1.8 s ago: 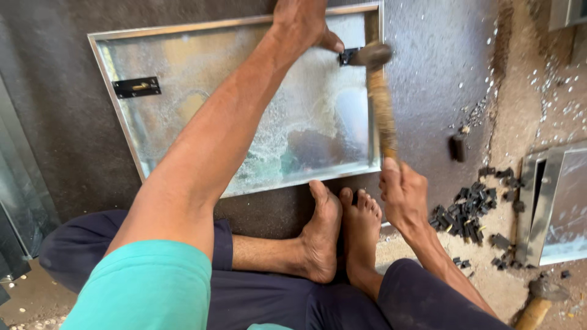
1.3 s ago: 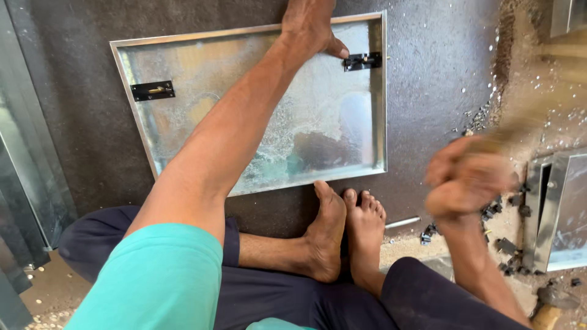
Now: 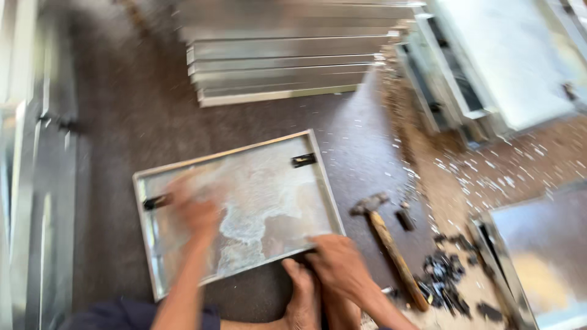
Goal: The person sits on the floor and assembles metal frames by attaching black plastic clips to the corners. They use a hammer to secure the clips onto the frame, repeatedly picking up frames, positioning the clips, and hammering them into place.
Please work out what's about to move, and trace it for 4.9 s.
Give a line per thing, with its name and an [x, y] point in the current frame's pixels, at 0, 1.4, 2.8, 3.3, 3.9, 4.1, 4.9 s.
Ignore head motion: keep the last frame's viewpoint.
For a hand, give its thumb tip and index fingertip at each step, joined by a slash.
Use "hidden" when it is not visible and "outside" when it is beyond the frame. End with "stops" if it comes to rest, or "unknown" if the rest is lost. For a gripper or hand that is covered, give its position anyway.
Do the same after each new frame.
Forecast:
metal tray with two black latches: [238, 213] [526, 77] hidden hidden hidden hidden hidden
shiny metal tray: [546, 261] outside [237, 195] [220, 183] [220, 183] [220, 183] [202, 164]
black sliding latch clip: hidden hidden [267, 238] [277, 200] [272, 202] [276, 198] [257, 173]
left hand: [235, 188]/[208, 173] [498, 98]/[474, 119] [281, 262]/[276, 235] [278, 212]/[274, 188] [263, 213]/[260, 206] [265, 205]/[264, 199] [286, 209]/[275, 204]
right hand: [319, 261]/[320, 244] [510, 273]/[517, 271] outside/[482, 329] [400, 192]/[402, 186] [404, 190]/[407, 192] [413, 200]/[416, 201] [349, 226]/[356, 221]

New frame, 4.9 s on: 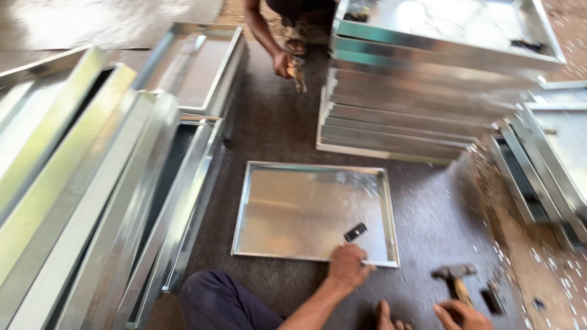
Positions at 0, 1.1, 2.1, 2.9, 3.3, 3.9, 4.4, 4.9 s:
shiny metal tray: [315, 213] [302, 227] [302, 227] [315, 236] stops
wooden-handled ball-peen hammer: [460, 289] [460, 289] [460, 289] [462, 315] [419, 287] [457, 286] outside [469, 297]
black sliding latch clip: [355, 232] [361, 264] [374, 260] [378, 265] [381, 271] [374, 266] [387, 270] [388, 269]
thin steel punch: outside outside outside outside outside outside outside [389, 259]
left hand: [375, 271]/[364, 263] [350, 269]/[352, 264] [366, 268]/[364, 258] [381, 276]/[372, 264] [375, 272]/[371, 268] [370, 269]/[368, 248] outside [385, 263]/[391, 250]
right hand: [434, 309]/[440, 308] [473, 287]/[473, 285] [385, 270]/[390, 274] outside outside outside outside outside

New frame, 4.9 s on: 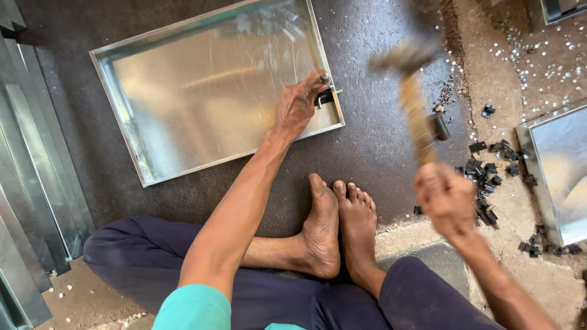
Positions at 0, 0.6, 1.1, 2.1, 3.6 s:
shiny metal tray: [218, 90] [218, 90] [218, 90] [218, 90] [227, 76]
wooden-handled ball-peen hammer: [415, 115] [428, 167] [440, 209] [528, 130] [440, 198]
thin steel punch: [324, 81] [314, 81] [410, 192] stops
thick dark cylindrical punch: [438, 126] [438, 126] [454, 115] [326, 84] [407, 199]
left hand: [322, 86]/[325, 66] [322, 83]/[326, 76] [443, 111]/[452, 106] [319, 92]/[327, 77] [332, 133]/[312, 89]
right hand: [426, 171]/[420, 187] [438, 206]/[436, 220] [444, 241]/[442, 251] [469, 149]/[450, 155] [453, 92]/[456, 93]

